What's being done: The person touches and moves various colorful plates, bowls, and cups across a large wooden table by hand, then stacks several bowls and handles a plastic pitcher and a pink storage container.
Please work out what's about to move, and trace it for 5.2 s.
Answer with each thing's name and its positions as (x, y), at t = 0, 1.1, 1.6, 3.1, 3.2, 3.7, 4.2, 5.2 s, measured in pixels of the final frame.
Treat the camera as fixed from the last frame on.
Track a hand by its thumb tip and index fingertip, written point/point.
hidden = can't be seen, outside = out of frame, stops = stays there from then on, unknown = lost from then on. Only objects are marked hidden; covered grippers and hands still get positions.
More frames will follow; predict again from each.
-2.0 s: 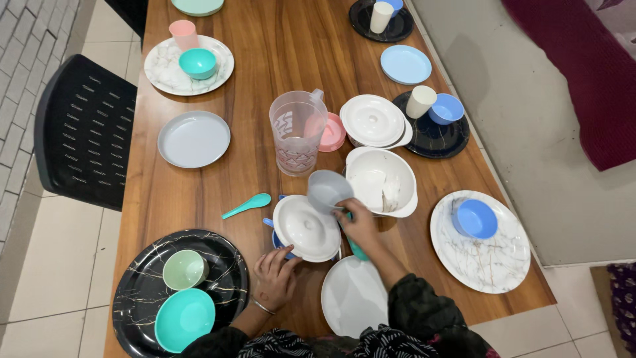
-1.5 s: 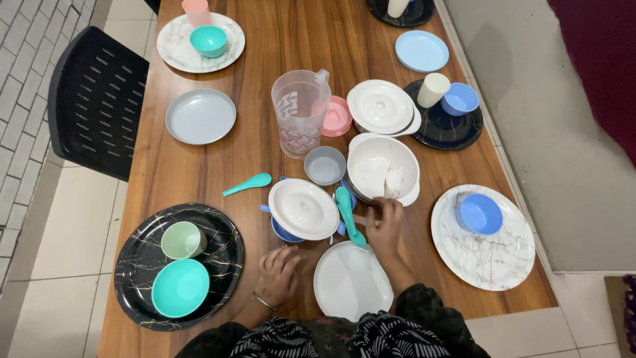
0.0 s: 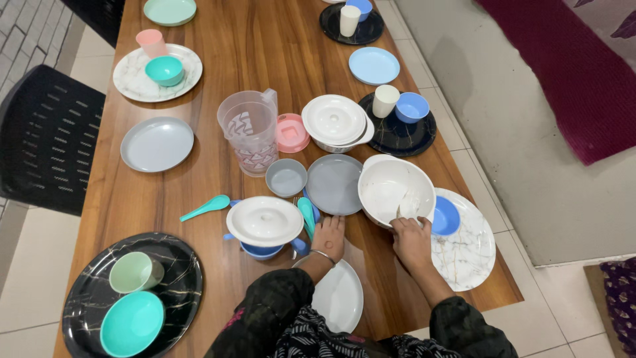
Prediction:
small gray bowl: (286, 178) (286, 178) (286, 178) (326, 215) (326, 221) (324, 233) (284, 205) (267, 207)
white two-handled serving bowl: (396, 193) (347, 185) (351, 191) stops
gray rimmed plate: (335, 184) (319, 244) (305, 242) (242, 235) (246, 238) (249, 260) (171, 264) (150, 258)
left hand: (337, 235)/(338, 216) (332, 284)/(338, 270) (307, 293)/(321, 275) (235, 289)/(247, 273) (243, 292)/(254, 276) (249, 313)/(262, 296) (153, 317)/(173, 304) (119, 312)/(130, 297)
right hand: (399, 231)/(392, 225) (358, 218)/(352, 217) (356, 228)/(352, 219) (329, 241)/(332, 236) (330, 249)/(332, 244) (327, 255)/(330, 250) (282, 219)/(291, 205) (164, 304)/(144, 285)

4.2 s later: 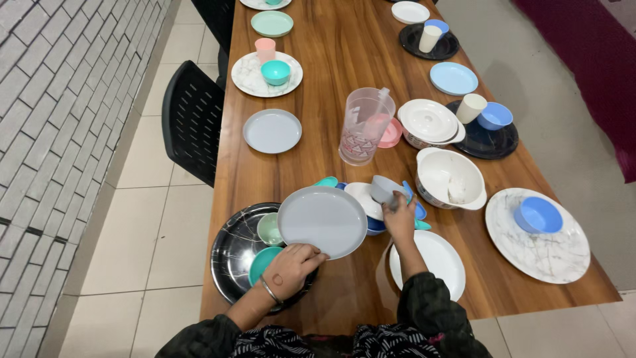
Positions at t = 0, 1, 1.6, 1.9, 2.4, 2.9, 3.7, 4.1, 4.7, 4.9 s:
small gray bowl: (389, 191) (370, 187) stops
gray rimmed plate: (322, 223) (295, 220) (263, 233) (255, 232) (212, 193) (177, 150) (232, 96) (254, 87) (268, 92) (269, 92)
left hand: (307, 265)/(325, 255) (273, 261)/(282, 249) (226, 249)/(247, 244) (217, 247)/(237, 241) (176, 204)/(194, 200) (144, 162)/(161, 157) (208, 102)/(222, 102) (233, 92)/(250, 88) (255, 95)/(267, 95) (255, 94)/(268, 95)
right hand: (384, 204)/(391, 193) (303, 260)/(289, 243) (263, 281)/(257, 252) (264, 281)/(257, 246) (213, 236)/(204, 206) (184, 191)/(172, 162) (219, 122)/(231, 96) (237, 103)/(248, 88) (244, 102)/(262, 91) (246, 102)/(263, 92)

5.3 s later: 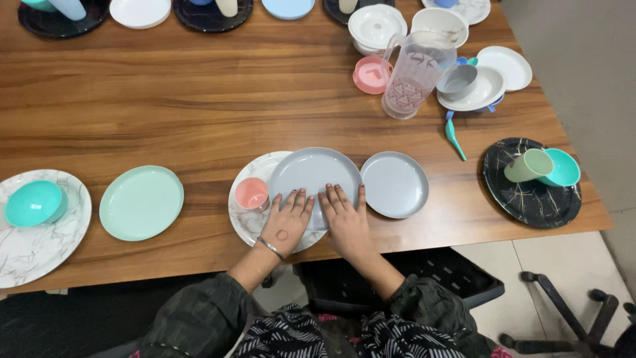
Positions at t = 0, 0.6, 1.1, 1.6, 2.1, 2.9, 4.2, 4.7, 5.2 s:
gray rimmed plate: (315, 188) (277, 190) (227, 203) (167, 200) (105, 205) (6, 198) outside outside outside
left hand: (300, 218)/(309, 195) (261, 223)/(272, 201) (214, 233)/(223, 210) (162, 233)/(169, 208) (100, 240)/(109, 216) (1, 235)/(11, 208) outside outside outside
right hand: (334, 226)/(323, 194) (295, 231)/(282, 198) (251, 235)/(231, 209) (196, 233)/(173, 205) (130, 240)/(104, 214) (37, 226)/(11, 202) outside outside outside

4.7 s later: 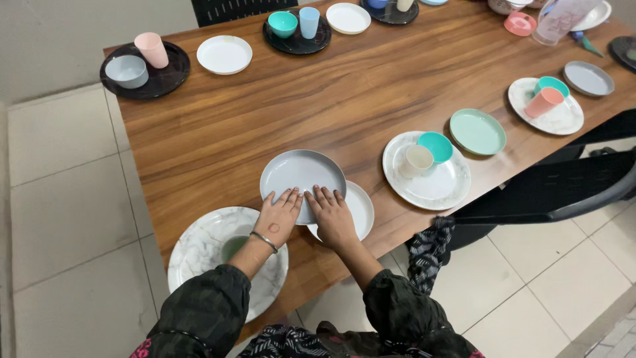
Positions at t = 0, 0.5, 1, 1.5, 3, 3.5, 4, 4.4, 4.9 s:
gray rimmed plate: (303, 186) (206, 224) (81, 299) outside (169, 176) (183, 170) (169, 163) (165, 170) (165, 171)
left hand: (291, 214)/(299, 195) (246, 230)/(258, 211) (191, 267)/(208, 249) (135, 278)/(153, 259) (202, 202)/(220, 199) (214, 206)/(233, 203) (190, 213)/(215, 198) (207, 208)/(231, 192) (193, 213)/(231, 191)
right hand: (322, 216)/(309, 191) (268, 240)/(265, 212) (224, 283)/(215, 251) (160, 295)/(153, 262) (211, 221)/(218, 200) (198, 223)/(222, 199) (182, 213)/(213, 205) (185, 224)/(223, 190) (187, 225)/(225, 191)

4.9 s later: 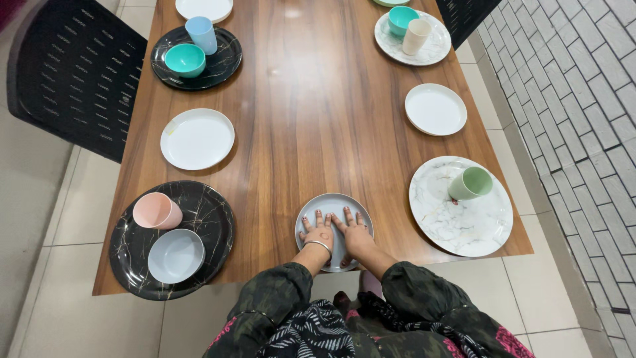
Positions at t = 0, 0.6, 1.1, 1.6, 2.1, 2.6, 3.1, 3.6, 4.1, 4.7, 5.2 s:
gray rimmed plate: (334, 232) (336, 234) (334, 239) (338, 248) (330, 251) (334, 247) (386, 247) stops
left hand: (330, 261)/(328, 213) (330, 259)/(329, 215) (325, 264)/(324, 219) (325, 278)/(322, 228) (308, 274)/(313, 226) (315, 275)/(307, 237) (291, 272)/(264, 238) (233, 284)/(194, 249) (219, 269)/(198, 224) (182, 265)/(173, 219) (155, 256)/(151, 209)
right hand: (348, 269)/(332, 214) (347, 270)/(333, 216) (342, 277)/(330, 220) (345, 284)/(329, 228) (336, 289)/(320, 229) (339, 281)/(323, 221) (325, 263)/(318, 221) (264, 269)/(259, 215) (240, 247)/(242, 195) (174, 263)/(185, 215) (156, 263)/(177, 215)

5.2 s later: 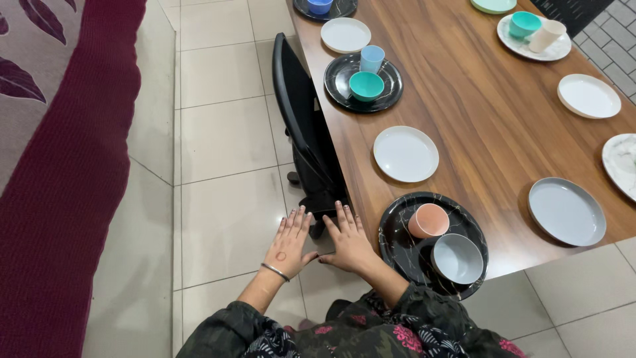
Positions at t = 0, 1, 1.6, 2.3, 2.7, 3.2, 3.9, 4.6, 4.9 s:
left hand: (316, 255)/(308, 211) (320, 135)/(335, 99) (319, 102)/(340, 75) (308, 68)/(329, 43) (305, 44)/(322, 17) (298, 24)/outside (280, 3)/outside outside outside
right hand: (320, 261)/(326, 214) (323, 141)/(345, 107) (320, 103)/(344, 75) (314, 64)/(334, 43) (310, 40)/(333, 23) (294, 10)/outside (306, 28)/(321, 26) (307, 22)/(313, 34) (316, 6)/(318, 19)

